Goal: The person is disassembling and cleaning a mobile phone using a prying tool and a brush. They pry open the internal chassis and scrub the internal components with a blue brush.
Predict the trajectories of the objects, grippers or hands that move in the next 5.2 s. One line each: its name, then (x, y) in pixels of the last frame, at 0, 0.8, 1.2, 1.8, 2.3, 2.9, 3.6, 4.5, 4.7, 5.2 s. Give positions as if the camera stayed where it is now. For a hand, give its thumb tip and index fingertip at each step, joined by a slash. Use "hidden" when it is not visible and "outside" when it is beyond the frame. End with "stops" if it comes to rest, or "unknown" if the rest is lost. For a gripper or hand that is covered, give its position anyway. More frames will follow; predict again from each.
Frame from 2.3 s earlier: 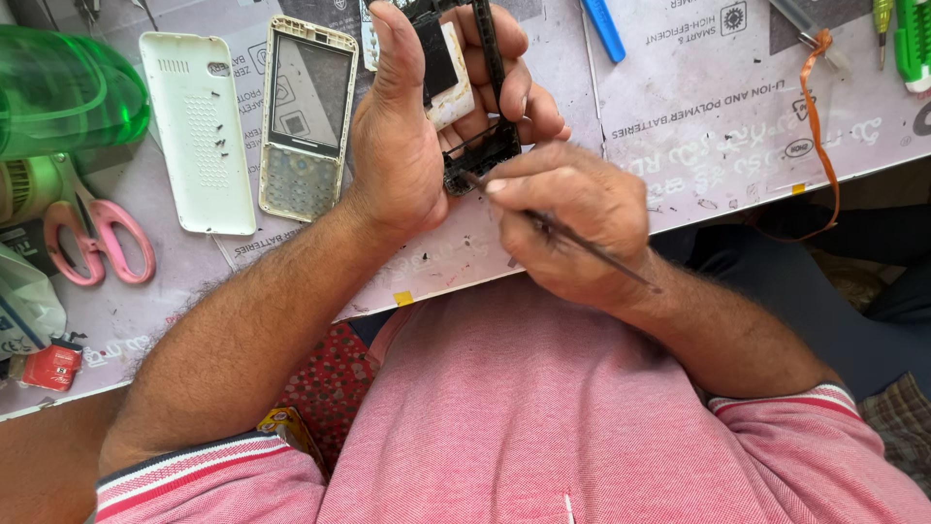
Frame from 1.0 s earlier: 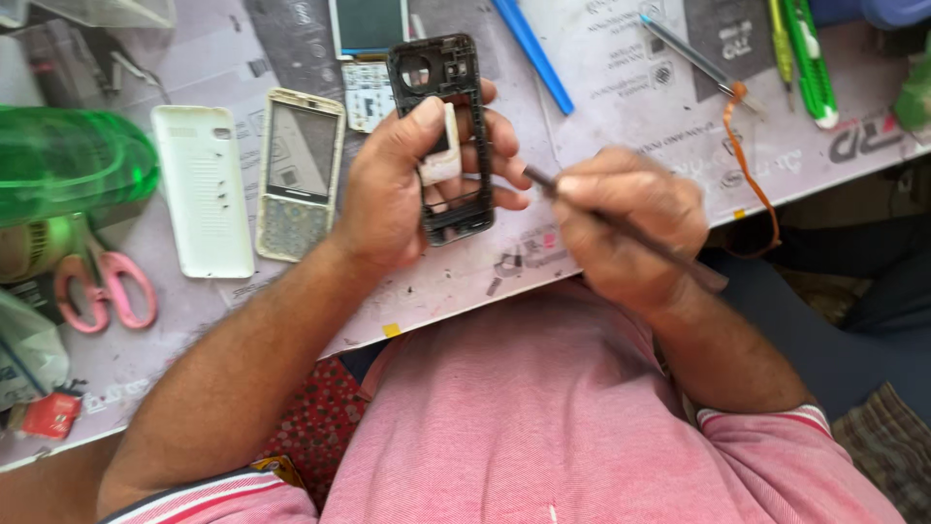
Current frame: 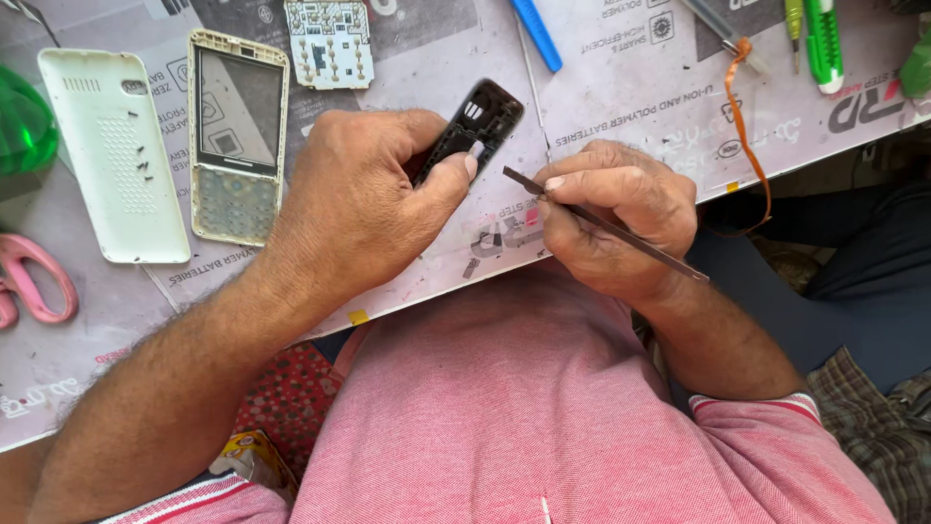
black phone chassis: (460, 148) (451, 164) (453, 169) (452, 173) (440, 181) (441, 203) (448, 214) stops
flat metal prying blade: (605, 224) (595, 222) (576, 224) (555, 223) (576, 206) (575, 198) (555, 190) (545, 179) stops
left hand: (459, 162)/(441, 169) (456, 149)/(439, 51) (453, 150)/(447, 65) (454, 158)/(450, 70) (443, 148)/(426, 77) (436, 117)/(416, 118) (437, 125)/(414, 138) (441, 127)/(417, 146) (441, 127)/(420, 145) (448, 129)/(426, 142)
right hand: (542, 187)/(560, 184) (527, 191)/(542, 190) (517, 196)/(527, 191) (508, 200)/(514, 199) (519, 170)/(524, 159) (512, 171)/(524, 155) (497, 157)/(508, 147) (495, 145)/(503, 133) (499, 139)/(509, 134) (491, 139)/(502, 128)

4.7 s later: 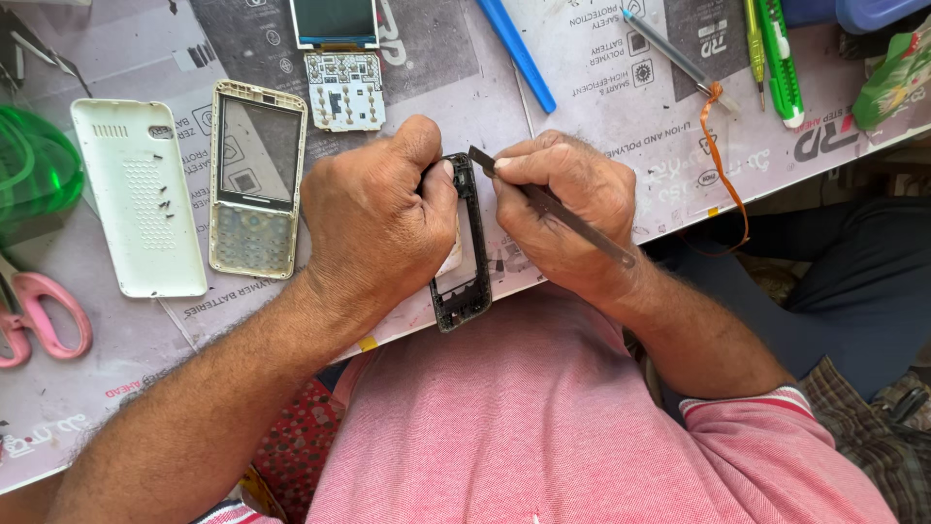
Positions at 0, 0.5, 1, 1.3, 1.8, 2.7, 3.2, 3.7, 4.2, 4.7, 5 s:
black phone chassis: (460, 243) (462, 242) (467, 207) (464, 200) (460, 201) (459, 196) stops
flat metal prying blade: (551, 207) (550, 202) (593, 207) (598, 219) (584, 219) (573, 222) (575, 221) (570, 207) (574, 215) (573, 207) (576, 206)
left hand: (448, 161)/(429, 178) (454, 162)/(434, 174) (503, 236)/(427, 161) (481, 226)/(440, 145) (477, 245)/(436, 139) (476, 244)/(435, 168) (473, 235)/(432, 167) (472, 228)/(437, 166) (474, 237)/(436, 167) (469, 221)/(431, 157) (468, 223)/(429, 158)
right hand: (502, 171)/(513, 167) (495, 171)/(506, 163) (538, 170)/(553, 166) (542, 181)/(555, 177) (525, 182)/(539, 182) (520, 184)/(528, 181) (522, 181)/(530, 181) (516, 171)/(527, 172) (518, 179)/(527, 177) (522, 173)/(533, 171) (524, 173)/(533, 175)

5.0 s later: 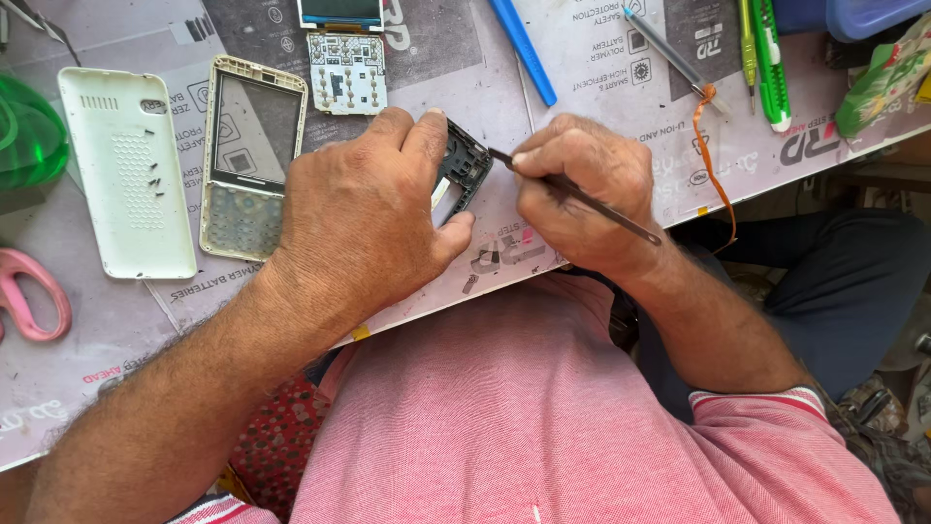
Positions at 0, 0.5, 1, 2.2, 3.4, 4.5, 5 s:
flat metal prying blade: (575, 195) (580, 197) (565, 179) (571, 174) (573, 176) (557, 176) (563, 125)
left hand: (466, 212)/(429, 145) (470, 216)/(432, 139) (471, 225)/(434, 142) (482, 221)/(443, 135) (484, 230)/(440, 132) (490, 216)/(435, 117) (491, 225)/(432, 120)
right hand: (523, 162)/(533, 162) (525, 164)/(536, 160) (512, 157)/(519, 149) (511, 156)/(508, 150) (515, 159)/(530, 150) (505, 156)/(520, 150) (513, 141)/(512, 128)

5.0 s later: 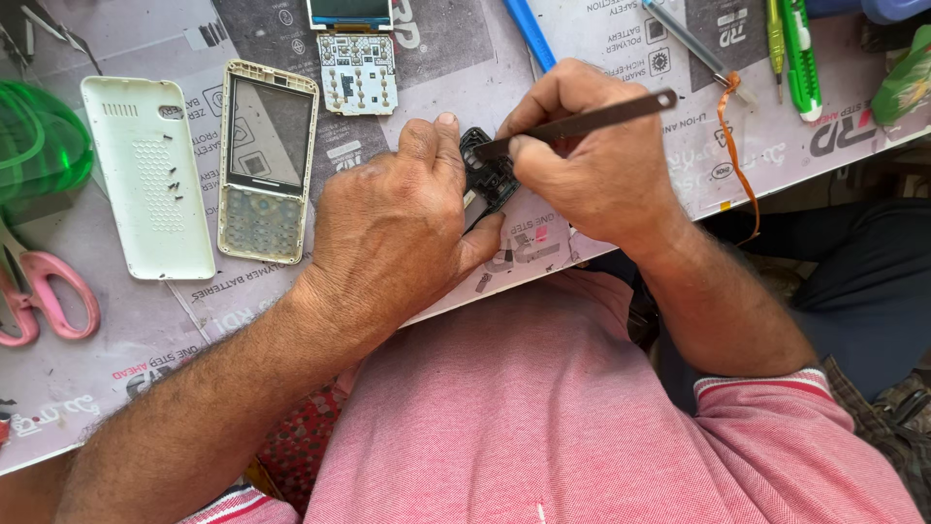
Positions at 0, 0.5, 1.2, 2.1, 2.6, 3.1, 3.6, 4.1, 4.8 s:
flat metal prying blade: (575, 125) (555, 84) (552, 97) (597, 112) (607, 130) (588, 140) (573, 164) (594, 186) (595, 186)
right hand: (524, 142)/(523, 129) (503, 132)/(525, 97) (499, 138)/(521, 109) (531, 135)/(551, 122) (532, 125)/(552, 105) (517, 131)/(540, 123) (510, 149)/(537, 147) (519, 141)/(540, 142) (529, 149)/(545, 151)

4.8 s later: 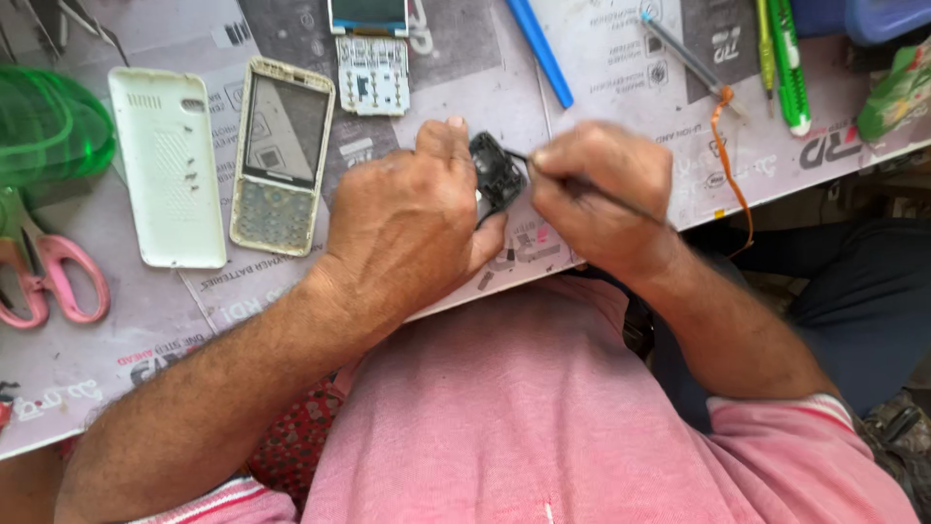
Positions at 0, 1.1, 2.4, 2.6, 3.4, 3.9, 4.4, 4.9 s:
black phone chassis: (492, 179) (495, 185) (498, 178) (500, 174) (499, 195) (491, 197) (486, 205) (490, 206)
flat metal prying blade: (589, 188) (614, 180) (612, 163) (621, 160) (654, 153) (681, 147) stops
blue brush: (537, 44) (537, 44) (537, 44) (537, 44) (585, 110) (615, 152) (607, 151) (611, 201)
left hand: (501, 224)/(444, 128) (503, 228)/(458, 126) (501, 223)/(460, 122) (501, 223)/(459, 124) (494, 245)/(452, 156) (475, 242)/(456, 145) (476, 248)/(467, 144) (477, 247)/(466, 143)
right hand: (527, 154)/(542, 155) (545, 151)/(561, 150) (545, 148)/(563, 145) (553, 143)/(564, 139) (661, 64)/(665, 41) (676, 154)/(643, 165) (662, 157)/(632, 171) (667, 197)/(628, 199)

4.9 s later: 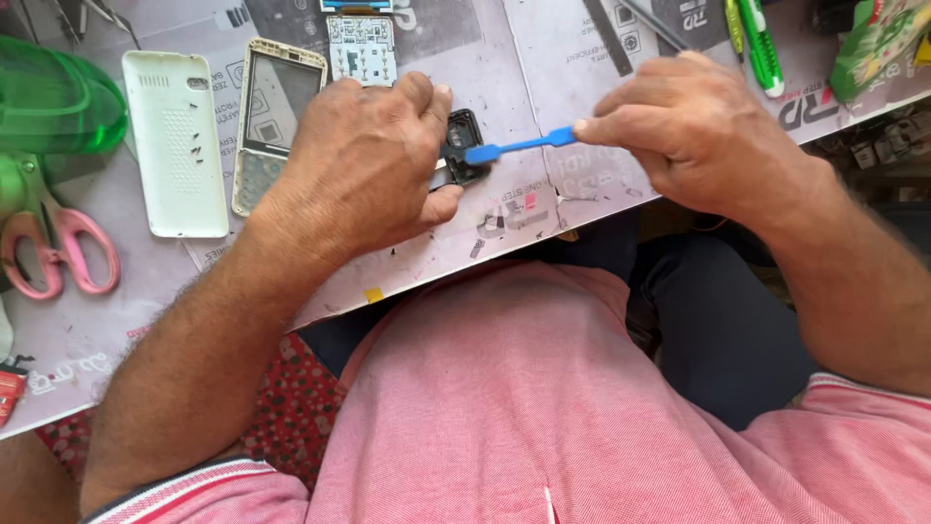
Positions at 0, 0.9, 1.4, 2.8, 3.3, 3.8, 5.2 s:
black phone chassis: (460, 151) (364, 33) (542, 125) (505, 124) (501, 122) (500, 122) (492, 128)
flat metal prying blade: (605, 32) (605, 32) (605, 32) hidden hidden hidden (561, 93)
blue brush: (572, 134) (756, 99) (652, 26) hidden (604, 31) stops
left hand: (451, 193)/(432, 90) (395, 89)/(355, 6) (544, 166)/(520, 70) (506, 169)/(484, 67) (505, 169)/(477, 69) (501, 173)/(471, 70) (493, 173)/(468, 74)
right hand: (623, 121)/(584, 123) (724, 146)/(731, 137) (664, 70)/(652, 40) unknown

